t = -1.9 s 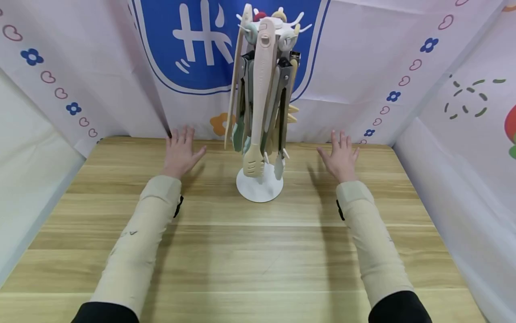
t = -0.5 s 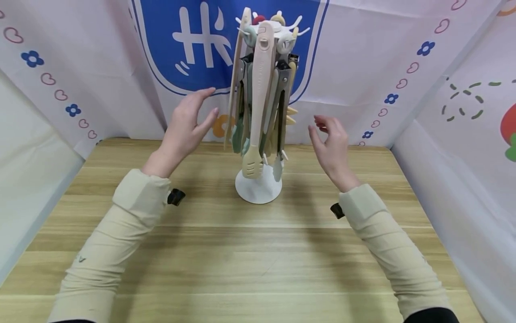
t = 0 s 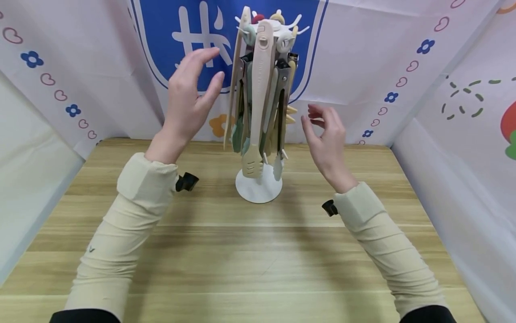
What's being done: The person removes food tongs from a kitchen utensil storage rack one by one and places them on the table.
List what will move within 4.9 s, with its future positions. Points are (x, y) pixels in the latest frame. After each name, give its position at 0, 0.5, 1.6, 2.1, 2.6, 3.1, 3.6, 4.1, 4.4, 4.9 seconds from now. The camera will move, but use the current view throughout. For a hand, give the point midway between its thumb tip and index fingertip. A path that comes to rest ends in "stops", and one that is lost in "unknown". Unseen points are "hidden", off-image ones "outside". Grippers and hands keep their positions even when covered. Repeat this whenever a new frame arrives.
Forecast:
steel tongs with white tips: (277, 109) (277, 109) (279, 108) (279, 108) (283, 107) (297, 110) (315, 117) (325, 131) (328, 142) (328, 158)
left hand: (213, 62) (228, 39) (254, 49) (253, 42) stops
right hand: (299, 111) (288, 107) (267, 114) (269, 117) (274, 116) (287, 117) (305, 123) (316, 132) (319, 139) (322, 150)

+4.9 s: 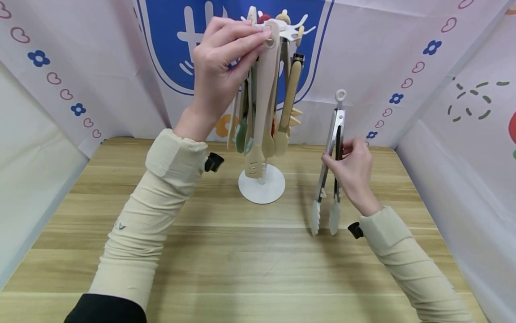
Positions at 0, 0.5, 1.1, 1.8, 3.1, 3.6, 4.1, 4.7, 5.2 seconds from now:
steel tongs with white tips: (332, 159) (332, 173) (332, 185) (325, 191) (319, 198) stops
left hand: (258, 42) (257, 42) (258, 42) (257, 42) (255, 43) (256, 42) (260, 42) (262, 28) (263, 32)
right hand: (326, 150) (326, 161) (323, 170) (315, 173) (308, 182) (304, 159) (303, 127) (300, 108) (289, 108)

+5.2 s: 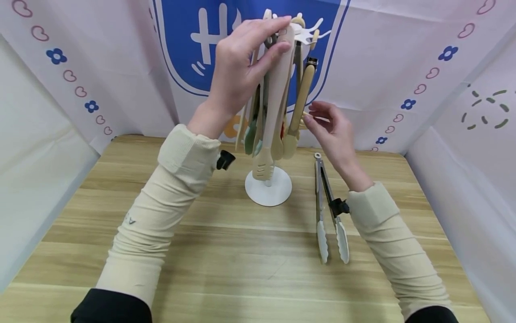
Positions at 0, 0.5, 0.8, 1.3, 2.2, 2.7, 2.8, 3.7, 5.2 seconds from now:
beige tongs with scalloped tips: (302, 99) (302, 99) (302, 99) (303, 99) (314, 93) (325, 94) (328, 95) (357, 104) (373, 137)
right hand: (301, 111) (293, 112) (291, 112) (292, 112) (301, 107) (312, 108) (314, 109) (342, 118) (364, 144)

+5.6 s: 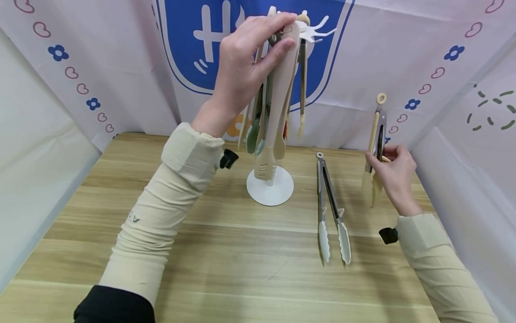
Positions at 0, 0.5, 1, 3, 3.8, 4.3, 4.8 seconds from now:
beige tongs with scalloped tips: (377, 148) (369, 162) (364, 170) (354, 189) stops
right hand: (368, 152) (360, 162) (356, 168) (344, 189) (343, 191) (345, 186) (336, 149)

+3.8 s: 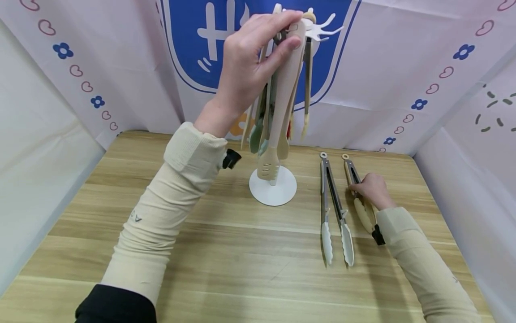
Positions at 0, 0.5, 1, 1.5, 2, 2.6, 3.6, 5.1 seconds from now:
beige tongs with wide flat tips: (308, 81) (308, 81) (308, 81) (308, 81) (308, 81) (308, 81) (308, 81) (316, 91)
left hand: (291, 30) (292, 31) (291, 30) (292, 29) (293, 28) (293, 27) (285, 29) (273, 31)
right hand: (347, 192) (349, 187) (341, 150) (340, 129) (340, 113) (336, 104) (331, 98) (303, 103)

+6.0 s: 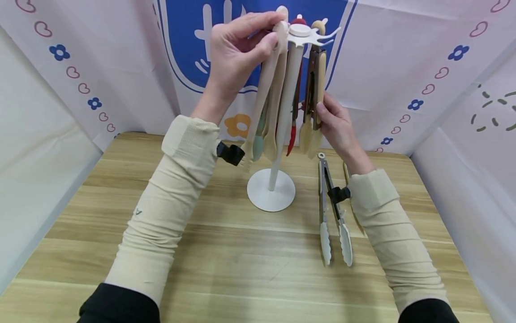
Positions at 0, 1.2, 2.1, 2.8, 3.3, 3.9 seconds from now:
beige tongs with wide flat tips: (316, 92) (330, 92) (358, 115) (374, 124) (384, 136) (391, 150)
right hand: (306, 96) (321, 91) (348, 112) (366, 121) (376, 130) (383, 145)

